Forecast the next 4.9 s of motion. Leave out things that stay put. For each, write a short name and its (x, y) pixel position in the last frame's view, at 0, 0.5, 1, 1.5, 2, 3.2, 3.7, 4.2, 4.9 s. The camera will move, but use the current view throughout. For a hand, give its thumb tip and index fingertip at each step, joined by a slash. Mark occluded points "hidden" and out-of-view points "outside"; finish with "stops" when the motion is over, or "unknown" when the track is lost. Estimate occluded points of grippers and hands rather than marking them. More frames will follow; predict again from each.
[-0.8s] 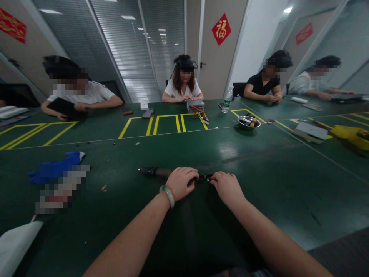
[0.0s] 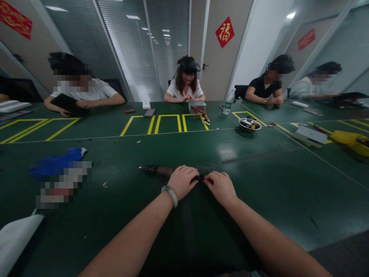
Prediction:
black corded electric screwdriver: (172, 172) (173, 172) (172, 172) (173, 172) (172, 171) hidden (262, 164) stops
left hand: (198, 181)/(200, 177) (197, 180)/(199, 178) (197, 179)/(200, 179) (197, 179)/(200, 178) (193, 175)/(201, 170) (198, 185)/(193, 168) (198, 184)/(195, 168) (193, 186)/(197, 171) (198, 185)/(198, 169)

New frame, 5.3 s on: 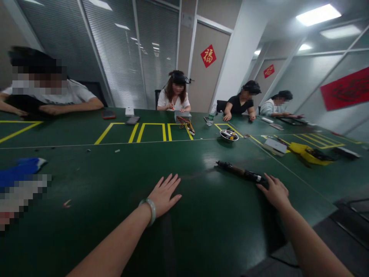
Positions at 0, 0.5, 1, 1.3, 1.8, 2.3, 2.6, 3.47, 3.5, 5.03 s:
black corded electric screwdriver: (240, 172) (234, 170) (165, 179) (142, 185) stops
left hand: (180, 195)/(181, 179) (181, 195)/(181, 179) (179, 188)/(186, 174) (174, 182)/(178, 169) (175, 189)/(179, 184) (173, 190)/(175, 188) stops
right hand: (259, 184)/(265, 175) (244, 178)/(249, 174) (183, 186)/(187, 178) (168, 189)/(168, 179) (204, 197)/(203, 194) (198, 178)/(196, 178) (190, 193)/(188, 194) (183, 189)/(184, 191) (183, 190)/(183, 191) (180, 187)/(177, 186)

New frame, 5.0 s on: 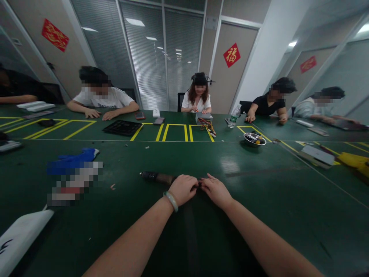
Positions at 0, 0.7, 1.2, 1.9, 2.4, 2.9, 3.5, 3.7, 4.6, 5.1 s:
black corded electric screwdriver: (170, 180) (178, 179) (211, 180) (268, 182) (268, 182) (263, 181) (260, 180) (227, 177) (172, 184) (173, 184)
left hand: (196, 189)/(198, 188) (193, 184)/(202, 173) (202, 197)/(202, 178) (199, 201)/(206, 185) (204, 200)/(207, 183) (204, 199)/(208, 184) (205, 199)/(207, 181) (206, 198)/(208, 186) (195, 195)/(199, 189) (198, 193)/(200, 191)
right hand: (203, 187)/(200, 186) (215, 181)/(214, 183) unknown

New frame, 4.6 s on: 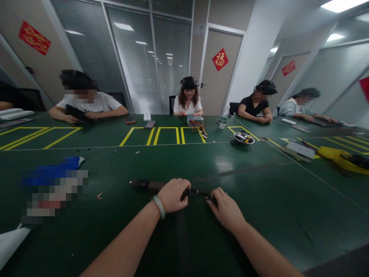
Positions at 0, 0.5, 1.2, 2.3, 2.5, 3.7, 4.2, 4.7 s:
black corded electric screwdriver: (161, 188) (162, 187) (161, 186) (162, 186) (162, 187) hidden hidden (251, 176)
left hand: (186, 197)/(190, 191) (189, 195)/(190, 193) (189, 195)/(191, 192) (190, 195)/(191, 193) (190, 195)/(191, 193) (194, 194)/(192, 175) unknown
right hand: (211, 201)/(212, 200) (209, 182)/(212, 184) (203, 191)/(202, 192) (198, 193)/(197, 192) (197, 192)/(193, 186) unknown

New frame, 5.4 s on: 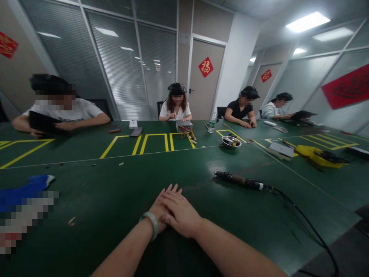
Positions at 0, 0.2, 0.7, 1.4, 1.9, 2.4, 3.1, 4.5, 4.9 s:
black corded electric screwdriver: (239, 180) (239, 180) (239, 180) (216, 179) (156, 194) (154, 196) stops
left hand: (176, 212)/(183, 194) (180, 205)/(182, 190) unknown
right hand: (163, 219)/(160, 199) (199, 193)/(198, 178) (268, 199)/(268, 184) (233, 192)/(234, 185) (178, 206)/(176, 193) (204, 210)/(207, 201) (199, 194)/(198, 195) (190, 204)/(188, 202) (190, 202)/(189, 202)

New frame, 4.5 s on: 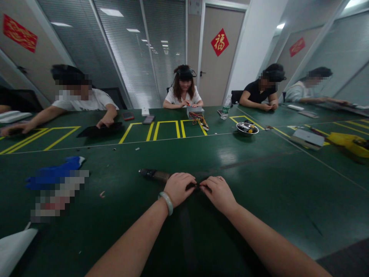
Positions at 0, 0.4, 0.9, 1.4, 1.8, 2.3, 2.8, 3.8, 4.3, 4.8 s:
black corded electric screwdriver: (168, 178) (168, 178) (169, 179) (167, 180) (196, 175) (228, 174) (269, 172) (269, 172) (269, 172) (233, 172)
left hand: (194, 187)/(196, 185) (194, 187)/(196, 185) (194, 188)/(196, 185) (193, 188)/(196, 180) (193, 187)/(197, 176) stops
right hand: (203, 187)/(201, 186) (204, 186)/(202, 186) (202, 187)/(200, 186) (200, 185)/(200, 187) (229, 174)/(228, 175) unknown

